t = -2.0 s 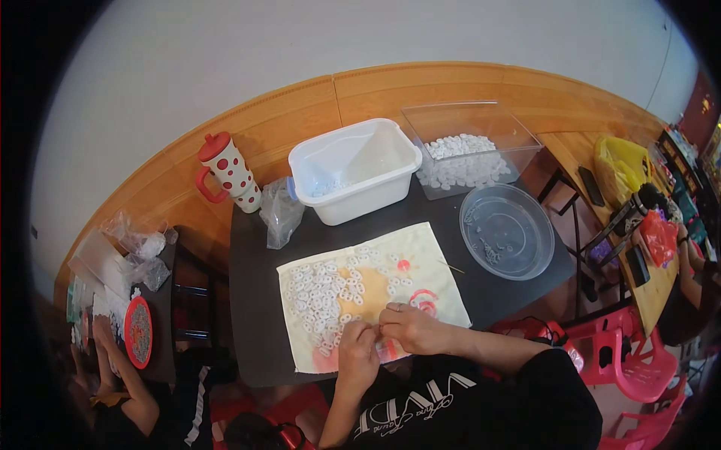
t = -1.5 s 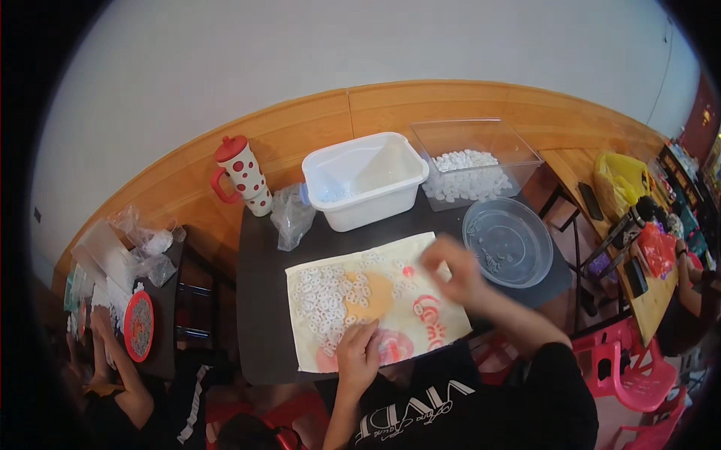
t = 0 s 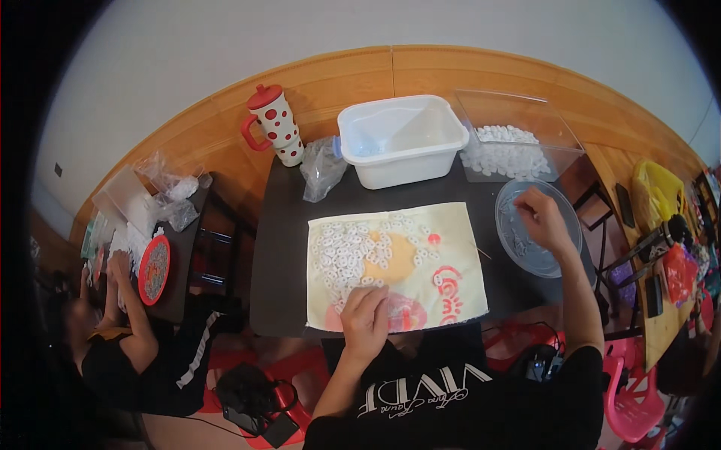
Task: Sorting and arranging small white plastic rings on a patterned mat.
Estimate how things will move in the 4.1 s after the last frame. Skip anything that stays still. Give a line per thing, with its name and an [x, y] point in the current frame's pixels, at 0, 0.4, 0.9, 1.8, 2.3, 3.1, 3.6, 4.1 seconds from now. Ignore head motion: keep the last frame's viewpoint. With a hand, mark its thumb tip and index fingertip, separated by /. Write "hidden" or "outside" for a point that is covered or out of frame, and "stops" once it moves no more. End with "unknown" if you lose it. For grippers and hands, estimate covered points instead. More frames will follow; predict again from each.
left hand: [389, 301]/[387, 290] [418, 276]/[416, 265] [394, 305]/[405, 292] [351, 271]/[353, 257] [362, 279]/[367, 270] [376, 238]/[378, 234] [377, 231]/[376, 230] [407, 283]/[409, 269]
right hand: [524, 210]/[521, 207] [447, 278]/[447, 276] [450, 278]/[449, 277] [452, 284]/[451, 282] stops

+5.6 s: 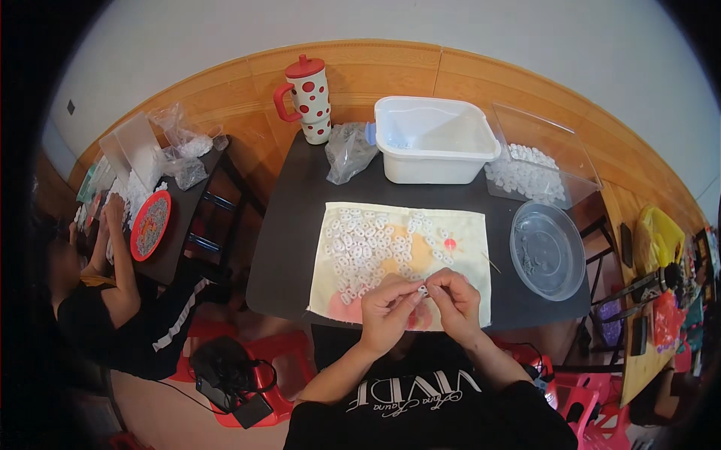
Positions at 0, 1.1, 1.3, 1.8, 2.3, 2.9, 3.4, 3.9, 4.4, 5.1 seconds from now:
small white plastic ring: [422, 290] [399, 292] [396, 292] [404, 297] [410, 298] stops
left hand: [419, 297]/[423, 283] [384, 294]/[387, 288] [385, 293]/[388, 286] [399, 298]/[400, 289] [402, 300]/[404, 290] [411, 303]/[410, 277] [409, 303]/[411, 278] [407, 301]/[411, 283] [405, 304]/[414, 282] [412, 307]/[415, 281]
right hand: [429, 289]/[428, 289] [439, 302]/[436, 293] [417, 304]/[414, 292] [427, 293]/[426, 285] [442, 293]/[434, 286] [427, 286]/[422, 279] [424, 290]/[419, 284] [421, 300]/[418, 293] stops

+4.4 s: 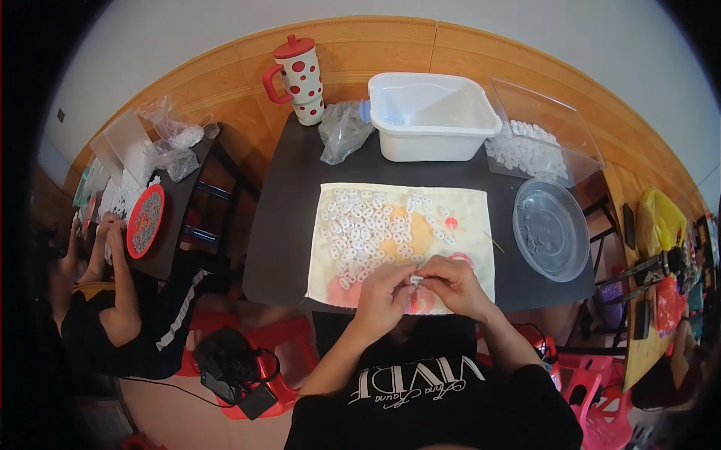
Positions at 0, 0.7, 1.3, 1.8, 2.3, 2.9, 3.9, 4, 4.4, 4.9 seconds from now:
small white plastic ring: [416, 279] [417, 279] [431, 262] [422, 268] [412, 272] [410, 283] hidden hidden hidden hidden
left hand: [406, 287]/[415, 264] [414, 290]/[416, 262] [407, 292]/[416, 283] [396, 280]/[401, 273] [402, 286]/[407, 269] [399, 287]/[410, 272] [400, 291]/[406, 281] [399, 292]/[405, 283] [394, 294]/[402, 288] [395, 297]/[400, 292]
right hand: [424, 284]/[417, 276] [425, 282]/[416, 277] [437, 267]/[433, 259] [430, 272]/[426, 266] [422, 276]/[417, 269] [418, 284]/[415, 280] [418, 292]/[410, 288] [417, 293]/[410, 289] [417, 300]/[409, 294] [418, 303]/[409, 298]

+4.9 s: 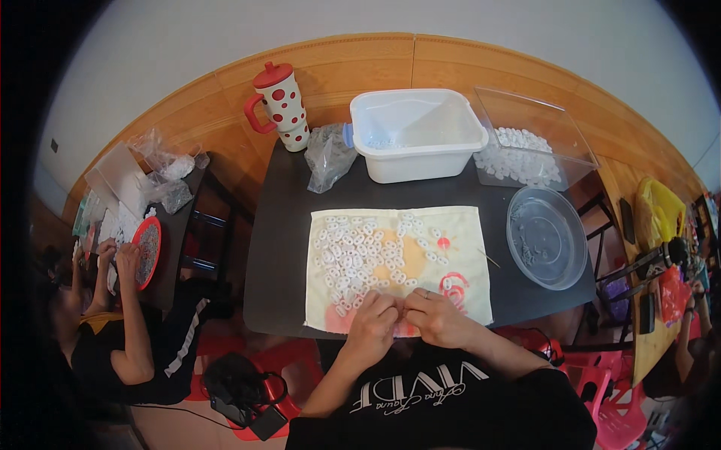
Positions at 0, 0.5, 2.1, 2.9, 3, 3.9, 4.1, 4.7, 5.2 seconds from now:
left hand: [393, 319]/[398, 313] [393, 311]/[395, 301] [383, 301]/[383, 293] [399, 309]/[401, 298] [400, 306]/[401, 296] [396, 309]/[399, 298] [398, 308]/[402, 297] [401, 307]/[403, 298] [404, 307]/[406, 297]
right hand: [416, 323]/[407, 319] [441, 287]/[439, 286] [428, 232]/[425, 227] [421, 312]/[415, 302] [445, 282]/[440, 274] [524, 237]/[520, 229] [547, 242]/[541, 237] [533, 239]/[526, 234] [425, 302]/[419, 295]

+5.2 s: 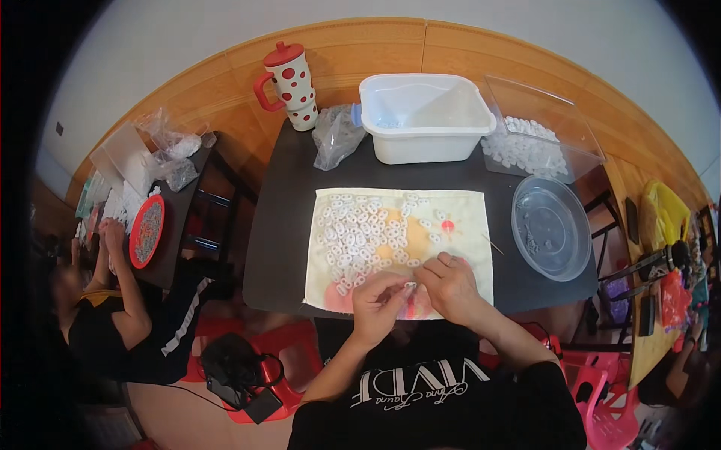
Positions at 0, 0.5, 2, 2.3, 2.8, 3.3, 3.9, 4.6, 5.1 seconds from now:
left hand: [405, 289]/[407, 279] [406, 299]/[414, 291] [409, 291]/[412, 287] [410, 294]/[413, 290] [394, 288]/[397, 281] [391, 283]/[393, 277] [391, 283]/[393, 276] [405, 288]/[404, 264] [406, 291]/[405, 266]
right hand: [426, 286]/[420, 278] [432, 272]/[428, 271] [423, 286]/[421, 285] [420, 288]/[418, 286] [427, 264]/[425, 258] [431, 272]/[428, 270] [431, 261]/[421, 254] [422, 269]/[419, 263] [419, 280]/[413, 275]

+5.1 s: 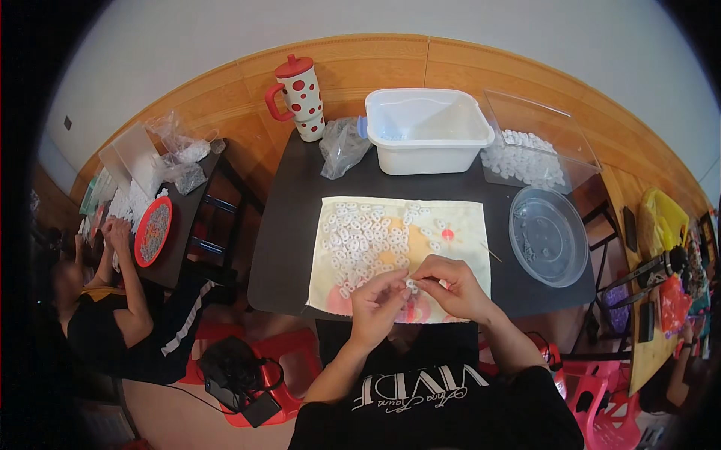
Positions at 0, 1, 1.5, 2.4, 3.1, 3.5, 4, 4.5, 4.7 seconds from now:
left hand: [407, 294]/[406, 270] [400, 301]/[403, 295] [396, 299]/[403, 293] [414, 297]/[415, 276] [400, 298]/[409, 291] [398, 302]/[401, 299] [401, 297]/[407, 285] [403, 295]/[408, 289] [401, 290]/[405, 284]
right hand: [420, 284]/[414, 279] [416, 305]/[411, 299] [415, 303]/[410, 298] [421, 288]/[418, 283] [421, 305]/[420, 299] [420, 313]/[418, 305] [480, 219]/[480, 220] [413, 253]/[416, 247] [410, 256]/[414, 250]

